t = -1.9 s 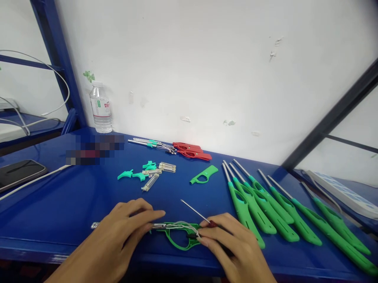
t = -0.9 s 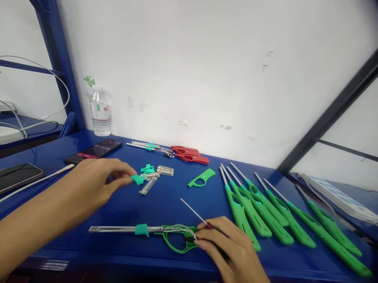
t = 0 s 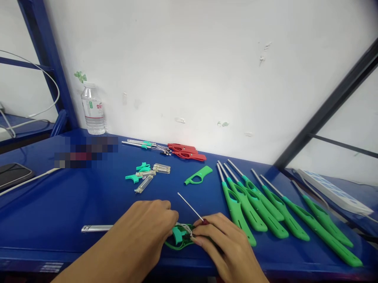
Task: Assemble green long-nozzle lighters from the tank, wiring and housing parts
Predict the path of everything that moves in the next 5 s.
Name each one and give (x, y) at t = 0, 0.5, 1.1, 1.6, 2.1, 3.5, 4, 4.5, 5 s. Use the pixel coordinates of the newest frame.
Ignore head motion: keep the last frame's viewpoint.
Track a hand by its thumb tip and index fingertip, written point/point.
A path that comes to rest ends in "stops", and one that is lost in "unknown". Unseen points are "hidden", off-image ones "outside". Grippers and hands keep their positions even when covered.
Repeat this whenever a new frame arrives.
open green lighter housing with metal nozzle: (182, 236) (183, 237) (184, 237) (185, 238) (185, 238) (187, 238) (175, 233) stops
teal plastic trigger: (177, 235) (181, 233) (183, 235) (183, 235) (184, 232) (187, 233) (179, 233) stops
small red-handled screwdriver: (198, 215) (199, 215) (199, 216) (199, 216) (200, 214) (199, 221) (198, 221) (198, 219) (201, 198)
left hand: (155, 225)/(167, 236) (162, 220)/(171, 233) (161, 228)/(177, 234) (160, 226)/(178, 231) (162, 222)/(177, 231) (169, 235)/(181, 231) unknown
right hand: (197, 235)/(192, 239) (198, 235)/(193, 238) (197, 236)/(192, 238) (198, 236)/(192, 238) (198, 235)/(192, 238) (198, 239)/(189, 237) (197, 238)/(189, 234) (199, 237)/(190, 232) (208, 208)/(201, 204)

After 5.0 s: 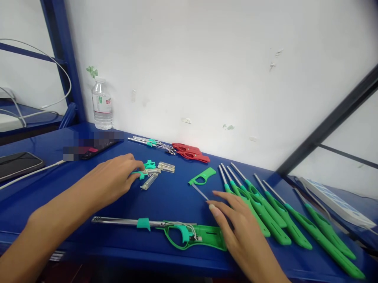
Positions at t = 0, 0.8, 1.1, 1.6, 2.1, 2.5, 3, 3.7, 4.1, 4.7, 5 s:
small red-handled screwdriver: (207, 199) (198, 180) stops
clear fuel tank: (149, 182) (172, 190) (188, 190) (191, 188) (189, 189) (189, 189) (193, 189) (187, 191) (190, 195) (227, 192) (207, 207)
left hand: (139, 172)/(144, 174) (165, 190)/(166, 190) (161, 182)/(165, 177) (143, 174)/(149, 177) (147, 178)/(147, 185) (167, 182)/(166, 189) (183, 181)/(180, 188) (183, 187)/(161, 184) (187, 189)/(158, 194) (170, 212)/(176, 210) (169, 223)/(180, 222)
right hand: (214, 209)/(206, 205) (185, 203)/(182, 185) (188, 196)/(183, 190) (191, 193)/(187, 187) (189, 195)/(184, 189) (190, 194)/(185, 189) (193, 193)/(185, 188) (197, 195)/(181, 186) (203, 197)/(182, 191) (209, 191)/(222, 204) (199, 225)/(202, 219)

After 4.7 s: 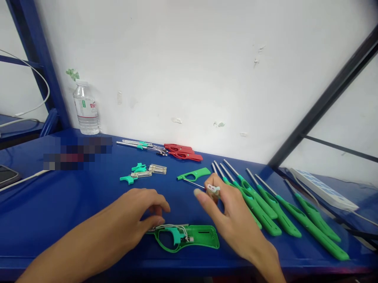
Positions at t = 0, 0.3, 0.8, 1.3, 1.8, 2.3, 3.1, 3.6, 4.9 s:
open green lighter housing with metal nozzle: (175, 234) (175, 235) (176, 234) (181, 237) stops
clear fuel tank: (213, 191) (196, 207) (193, 212) (194, 212) (199, 200) (194, 209) stops
left hand: (160, 216)/(167, 213) (161, 227)/(171, 224) (161, 220)/(165, 233) (167, 223)/(172, 227) (172, 208)/(177, 216) (174, 209)/(177, 219) (173, 209)/(176, 218) stops
right hand: (197, 191)/(211, 203) (190, 226)/(192, 219) (190, 223)/(196, 222) (189, 222)/(195, 223) (192, 205)/(202, 215) (191, 206)/(200, 218) (191, 204)/(198, 216) (192, 204)/(197, 216) (191, 203)/(195, 215)

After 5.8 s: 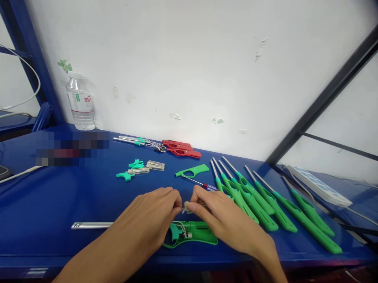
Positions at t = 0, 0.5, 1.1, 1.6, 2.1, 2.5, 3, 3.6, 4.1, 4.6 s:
clear fuel tank: (190, 207) (190, 206) (190, 208) (191, 211) (193, 210) (194, 208) (193, 207) (196, 205) (199, 206) (199, 207)
left hand: (172, 205)/(173, 218) (177, 204)/(176, 218) (176, 207)/(177, 219) (176, 207)/(176, 218) (177, 205)/(178, 219) (178, 204)/(180, 217) (178, 203)/(182, 214) (180, 201)/(182, 211) (181, 202)/(182, 214) (180, 203)/(182, 216)
right hand: (188, 202)/(197, 215) (190, 202)/(197, 215) (190, 202)/(196, 215) (189, 208)/(187, 220) (190, 207)/(188, 220) (190, 206)/(190, 221) (189, 204)/(190, 221) (191, 205)/(188, 213) (194, 209)/(189, 216) (194, 209)/(190, 215)

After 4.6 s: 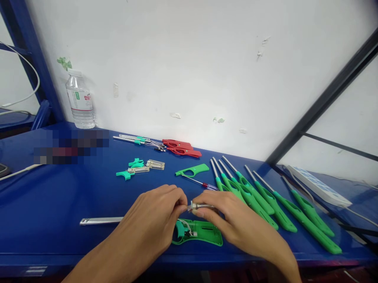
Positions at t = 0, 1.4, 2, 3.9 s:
open green lighter housing with metal nozzle: (184, 231) (179, 229) stops
clear fuel tank: (199, 206) (201, 212) (198, 217) (196, 227)
left hand: (180, 202)/(182, 215) (151, 211)/(157, 219) (153, 215)/(159, 224) (150, 213)/(173, 223)
right hand: (194, 208)/(190, 214) (193, 218)/(194, 219) (191, 226)/(193, 226) (193, 222)/(191, 237)

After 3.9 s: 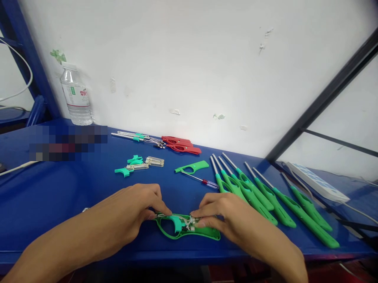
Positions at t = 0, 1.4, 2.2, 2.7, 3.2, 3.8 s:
right hand: (193, 219)/(191, 233) (200, 226)/(192, 240) (198, 231)/(188, 237) (207, 186)/(196, 183) (204, 171)/(195, 165) (198, 170)/(196, 162)

